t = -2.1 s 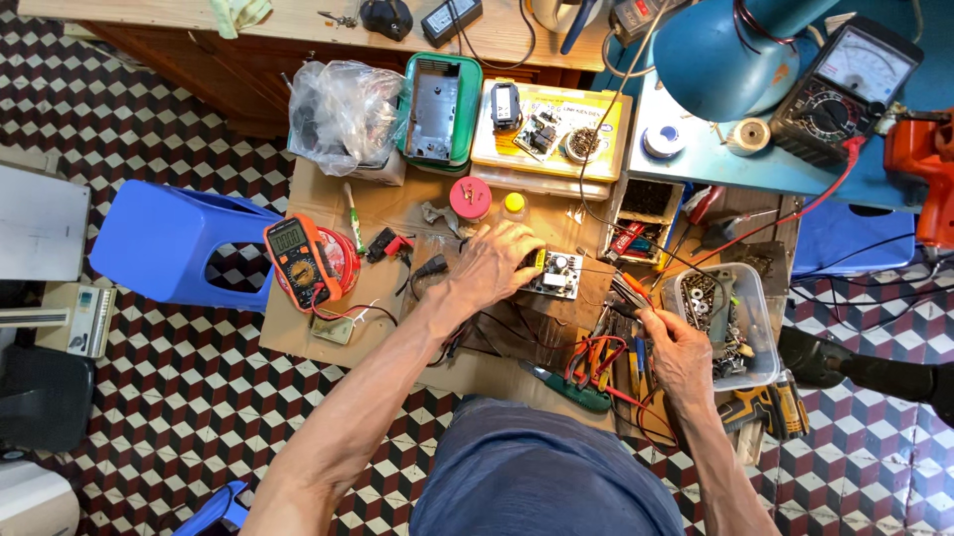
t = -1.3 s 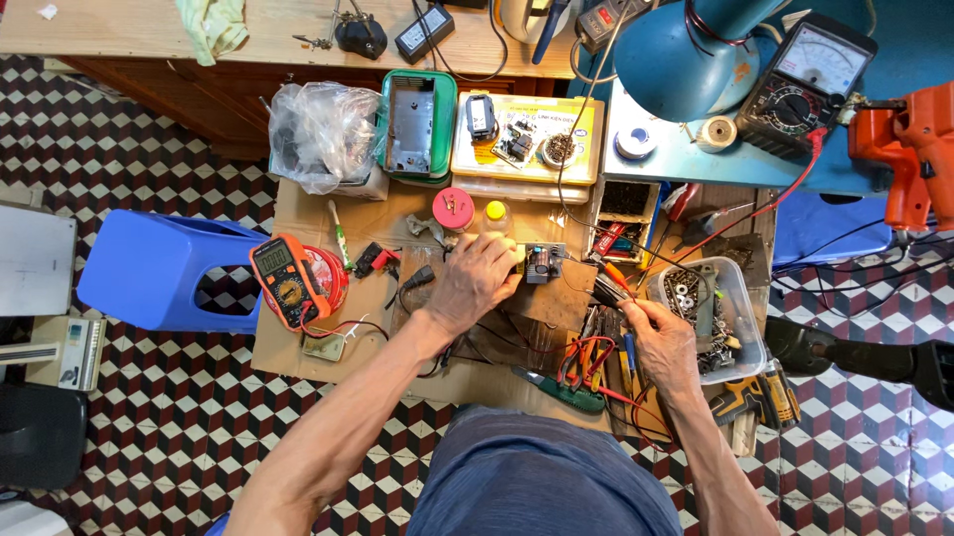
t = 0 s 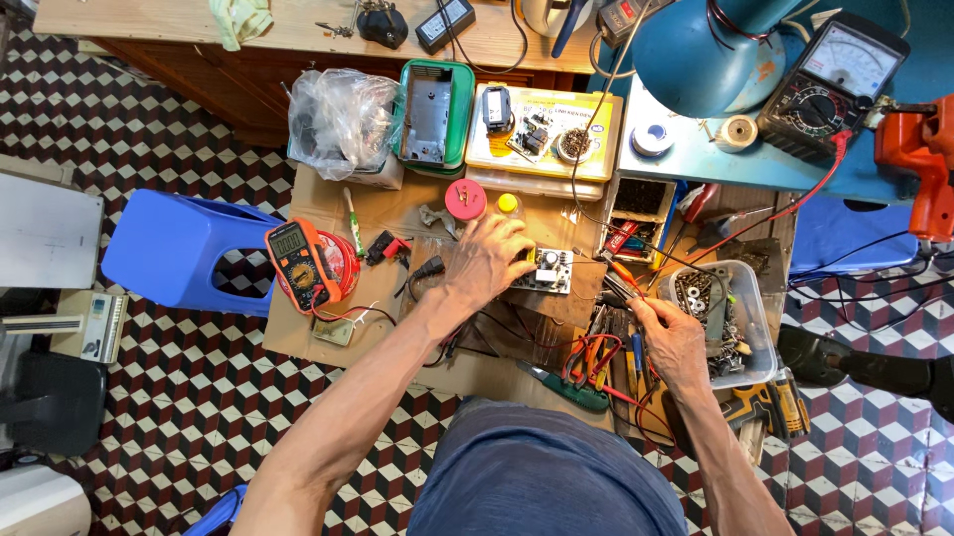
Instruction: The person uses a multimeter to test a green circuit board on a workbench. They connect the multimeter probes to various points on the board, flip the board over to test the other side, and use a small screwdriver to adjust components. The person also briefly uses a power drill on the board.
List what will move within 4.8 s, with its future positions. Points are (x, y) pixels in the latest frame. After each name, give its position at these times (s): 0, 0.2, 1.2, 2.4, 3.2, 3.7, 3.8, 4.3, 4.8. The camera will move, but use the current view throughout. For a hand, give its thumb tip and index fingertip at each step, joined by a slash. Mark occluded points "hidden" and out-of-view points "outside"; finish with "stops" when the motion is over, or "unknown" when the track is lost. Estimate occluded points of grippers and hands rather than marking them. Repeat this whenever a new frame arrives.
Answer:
green circuit board: (540, 270) (534, 269) (527, 270) (529, 272) (532, 275) (520, 285) stops
pair of red and black probes of the analog multimeter: (623, 280) (624, 281) (632, 277) (616, 304) (617, 306) (617, 306) (615, 303) (607, 304) (600, 299)
left hand: (531, 264)/(527, 246) (532, 240)/(528, 232) (522, 274)/(518, 248) (509, 303)/(508, 276) (517, 306)/(518, 282) (487, 329)/(467, 307) (480, 332)/(458, 313) (466, 375)/(445, 359) (447, 395)/(425, 383)
right hand: (635, 303)/(631, 300) (637, 305)/(633, 305) (636, 305)/(631, 304) (629, 314)/(627, 304) (630, 299)/(632, 284) (637, 309)/(648, 274) (650, 309)/(663, 282) (628, 289)/(613, 296) (621, 286)/(614, 287)

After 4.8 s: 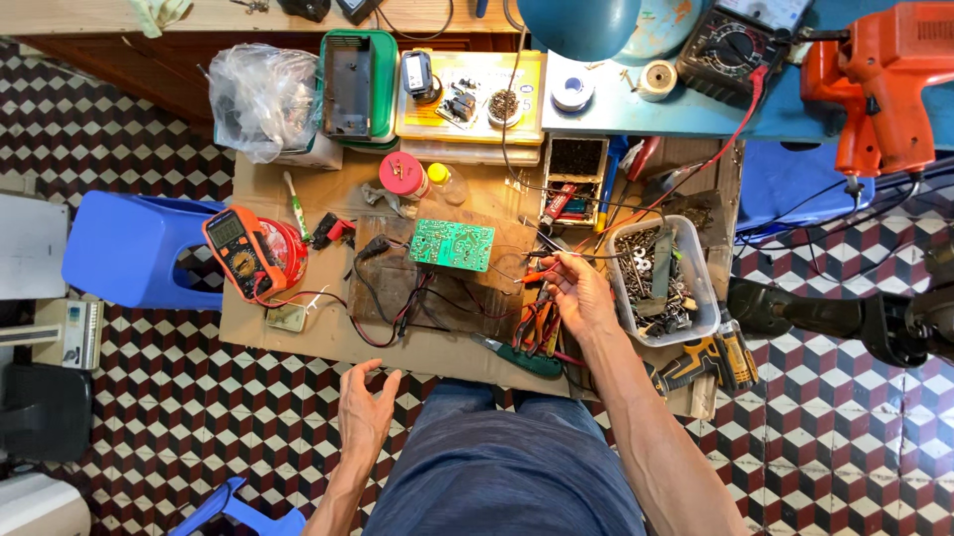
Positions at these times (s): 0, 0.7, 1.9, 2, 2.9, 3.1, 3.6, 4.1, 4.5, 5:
red probe of the orange digital multimeter: hidden hidden hidden hidden hidden hidden hidden (575, 306) (516, 352) (488, 366)
black probe of the orange digital multimeter: (401, 326) (401, 326) (403, 332) (402, 334) (391, 353) (393, 352) (403, 350) (419, 345) stops
pair of red and black probes of the analog multimeter: (541, 268) (550, 288) stops
left hand: (396, 374)/(376, 364) (383, 373)/(382, 380) (406, 349)/(407, 339) (406, 351)/(407, 341) (393, 358)/(394, 349) (396, 355)/(397, 346) (379, 363)/(378, 343) (370, 368)/(365, 351) (390, 360)/(386, 342) (397, 358)/(395, 342)
right hand: (565, 255)/(559, 255) (527, 370)/(530, 368) (468, 407)/(481, 393) (466, 405)/(478, 391) (455, 400)/(466, 388) (456, 401)/(467, 389) (558, 325)/(572, 325) (577, 300)/(587, 301) (531, 356)/(538, 340) (482, 392)/(484, 374)

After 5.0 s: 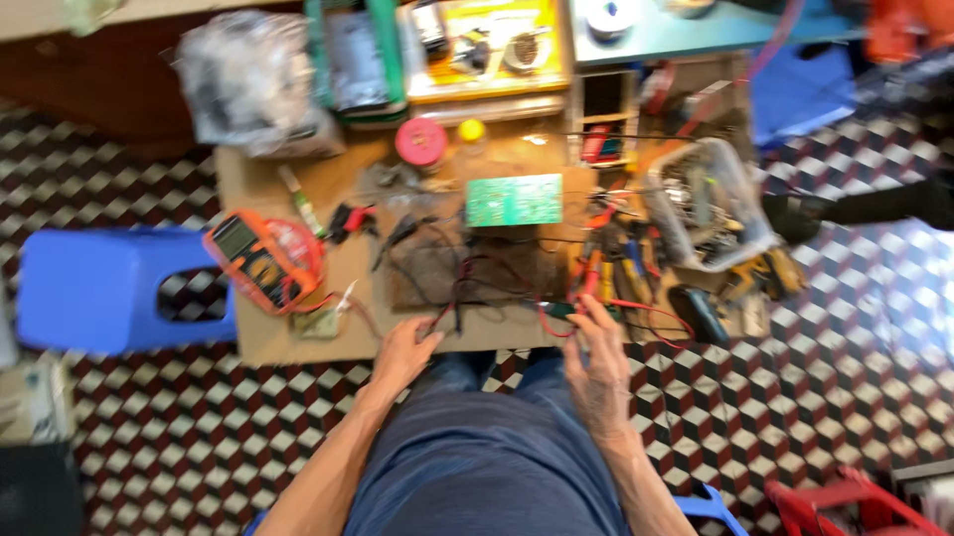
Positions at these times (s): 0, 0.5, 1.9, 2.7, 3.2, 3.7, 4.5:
red probe of the orange digital multimeter: (574, 307) (573, 338) (530, 450) (584, 371) (629, 273) (615, 219) (600, 204)
black probe of the orange digital multimeter: (458, 316) (447, 325) (503, 352) (471, 341) (437, 294) (468, 293) (496, 255)
left hand: (438, 337)/(428, 322) (420, 328)/(412, 325) (507, 368)/(523, 324) (481, 338)/(475, 332) (431, 318)/(431, 293) (461, 306)/(455, 291) (487, 258)/(493, 244)
right hand: (571, 335)/(575, 315) (573, 350)/(581, 339) (515, 508)/(515, 480) (551, 452)/(540, 431) (634, 325)/(640, 300) (637, 241)/(634, 220) (622, 226)/(622, 209)

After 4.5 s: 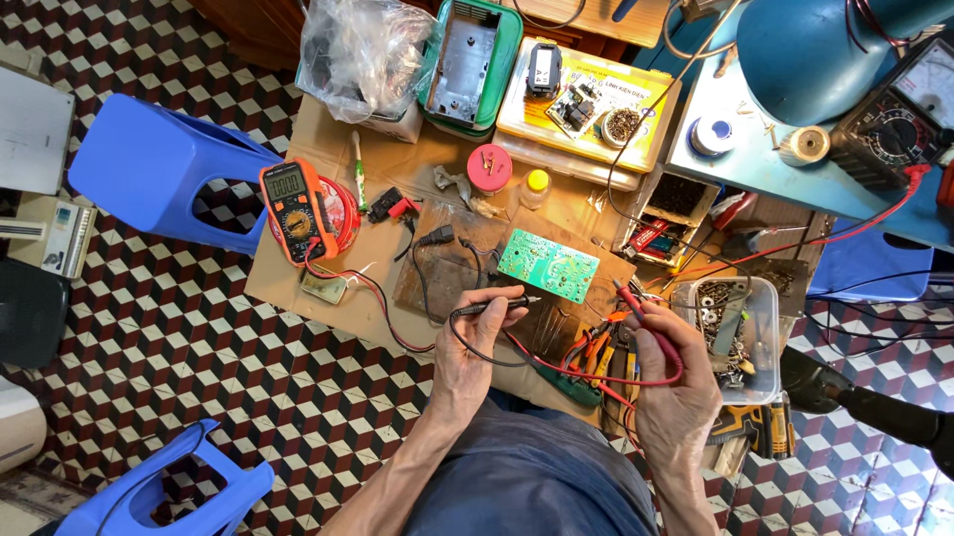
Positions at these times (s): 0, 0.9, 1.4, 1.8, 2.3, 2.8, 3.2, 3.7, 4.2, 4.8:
red probe of the orange digital multimeter: (630, 302) (600, 302) stops
black probe of the orange digital multimeter: (508, 304) (526, 298) (529, 301) (524, 301) (516, 296) (515, 297) (515, 297) (517, 297) (526, 299) (533, 302)
left hand: (498, 304)/(511, 292) (536, 303)/(539, 290) (539, 306)/(541, 296) (534, 306)/(538, 295) (525, 300)/(527, 290) (523, 299)/(526, 288) (525, 299)/(527, 289) (527, 298)/(529, 289) (536, 301)/(538, 291) (544, 305)/(545, 295)
right hand: (642, 334)/(649, 317) (612, 319)/(615, 303) stops

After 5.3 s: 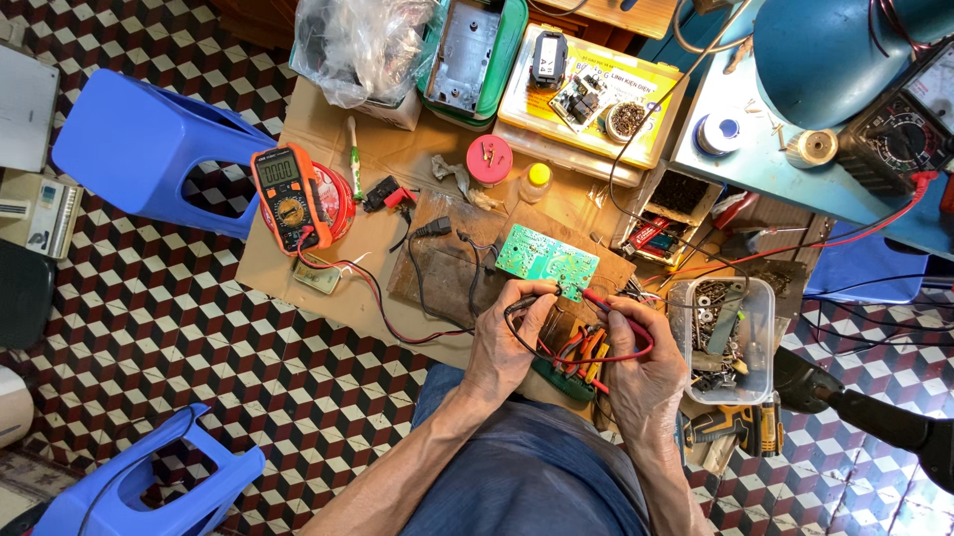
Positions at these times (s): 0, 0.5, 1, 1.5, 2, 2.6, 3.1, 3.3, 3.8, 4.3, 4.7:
black probe of the orange digital multimeter: (535, 299) (533, 299) (534, 298) (533, 299) (502, 304) (505, 313) (543, 293) (548, 291) stops

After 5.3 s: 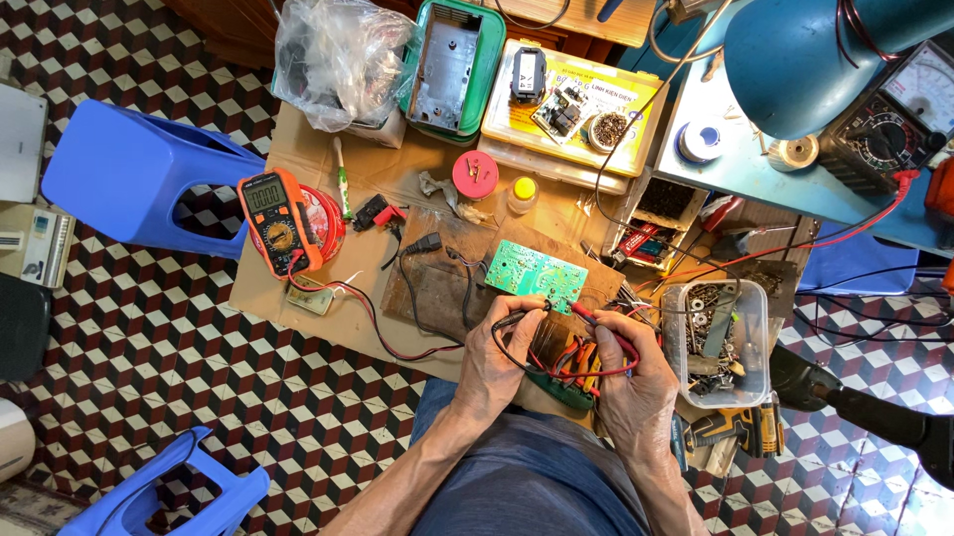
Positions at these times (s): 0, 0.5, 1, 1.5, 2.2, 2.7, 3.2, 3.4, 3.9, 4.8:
red probe of the orange digital multimeter: (587, 314) (589, 313) (601, 305) (601, 304) (581, 323) (569, 344) (546, 389) (547, 396) (529, 420) (538, 424)
black probe of the orange digital multimeter: (525, 313) (518, 314) (514, 315) (501, 322) (467, 345) (445, 365) (446, 407) (446, 407) hidden hidden
left hand: (536, 316)/(538, 308) (536, 316)/(538, 307) (536, 318)/(538, 307) (524, 322)/(525, 312) (500, 331)/(503, 319) (486, 344)/(486, 331) (447, 314)/(445, 288) (476, 291)/(472, 230) (487, 284)/(507, 224) (498, 286)/(502, 241)
right hand: (600, 332)/(601, 318) (605, 331)/(607, 317) (615, 323)/(618, 310) (617, 326)/(623, 314) (597, 345)/(601, 331) (586, 367)/(589, 351) (555, 405)/(557, 388) (552, 414)/(559, 398) (536, 439)/(542, 426) (543, 442)/(549, 428)

